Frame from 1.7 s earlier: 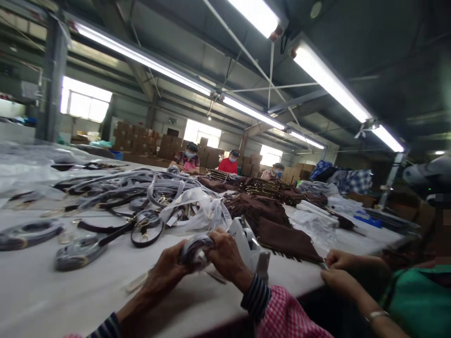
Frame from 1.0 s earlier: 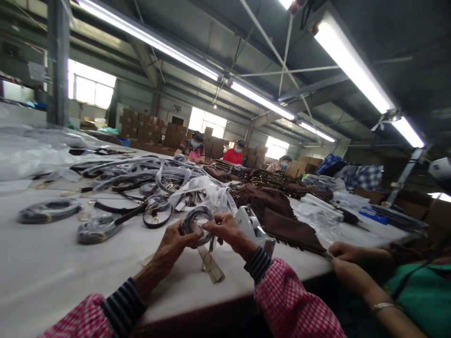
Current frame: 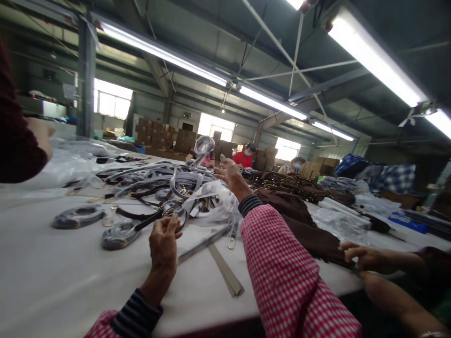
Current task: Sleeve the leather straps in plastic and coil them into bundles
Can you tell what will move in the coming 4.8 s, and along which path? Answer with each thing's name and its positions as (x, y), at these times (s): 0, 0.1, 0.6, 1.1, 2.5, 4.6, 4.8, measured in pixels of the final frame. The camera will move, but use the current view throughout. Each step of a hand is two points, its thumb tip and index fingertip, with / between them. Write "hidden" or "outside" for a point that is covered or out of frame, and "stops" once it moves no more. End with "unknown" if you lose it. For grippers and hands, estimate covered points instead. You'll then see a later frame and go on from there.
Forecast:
plastic-sleeved strap with metal clasp: hidden hidden hidden hidden hidden (208, 279) (214, 293)
left hand: (177, 213)/(177, 218) (187, 219)/(185, 222) (196, 241)/(201, 247) (195, 242)/(201, 249) (203, 246)/(203, 245) (203, 246)/(207, 249) (214, 259)/(217, 261)
right hand: (208, 166)/(207, 171) (207, 182)/(206, 184) (218, 238)/(214, 240) (228, 229)/(222, 225) (241, 184)/(242, 183) unknown

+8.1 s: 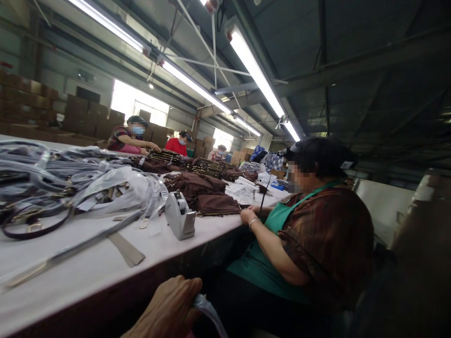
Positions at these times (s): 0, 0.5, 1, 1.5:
plastic-sleeved strap with metal clasp: (208, 312) (212, 295) (218, 271) (180, 226)

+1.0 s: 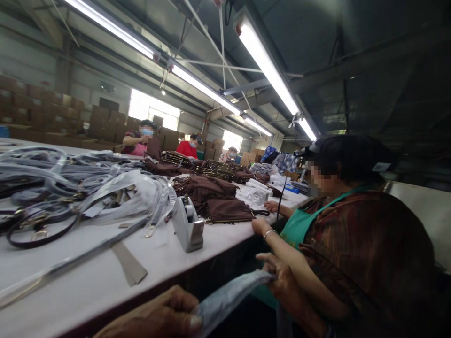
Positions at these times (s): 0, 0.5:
plastic-sleeved strap with metal clasp: (231, 296) (186, 240)
right hand: (255, 272)/(253, 259) (207, 231)/(199, 232)

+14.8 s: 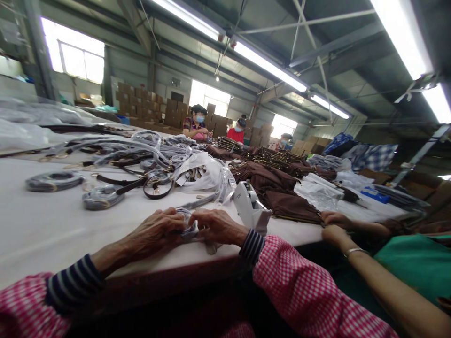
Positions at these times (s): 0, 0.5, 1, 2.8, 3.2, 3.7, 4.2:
plastic-sleeved strap with metal clasp: (187, 225) (184, 225) (185, 226) (190, 205) (189, 204) (186, 203) (191, 201)
brown paper strip: hidden hidden hidden (204, 222) (207, 220) (211, 211) (200, 212)
right hand: (196, 237)/(187, 226) (188, 226)/(188, 224) (184, 228)/(185, 226) (212, 228)/(214, 226) (216, 224)/(217, 227) (217, 214)/(217, 222) (203, 220)/(206, 223)

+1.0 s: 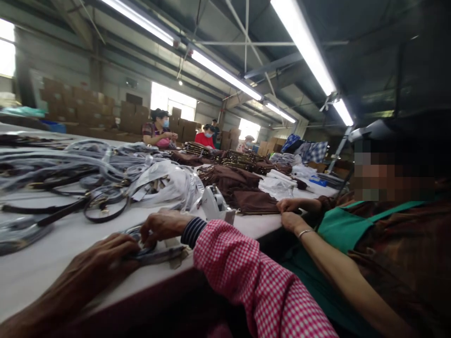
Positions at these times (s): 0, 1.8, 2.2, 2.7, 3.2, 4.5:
plastic-sleeved strap with metal clasp: (143, 246) (147, 222) (145, 220) (141, 220) (148, 217) (152, 234)
brown paper strip: hidden (168, 236) (171, 233) (173, 223) (161, 226) hidden
left hand: (134, 258)/(138, 254) (151, 212)/(151, 218) (148, 209)/(150, 217) (143, 206)/(149, 210) (147, 211)/(151, 216) (155, 241)/(147, 249)
right hand: (142, 249)/(143, 245) (178, 241)/(180, 238) (181, 236)/(183, 239) (180, 225)/(181, 232) (166, 234)/(168, 236) (157, 257)/(147, 262)

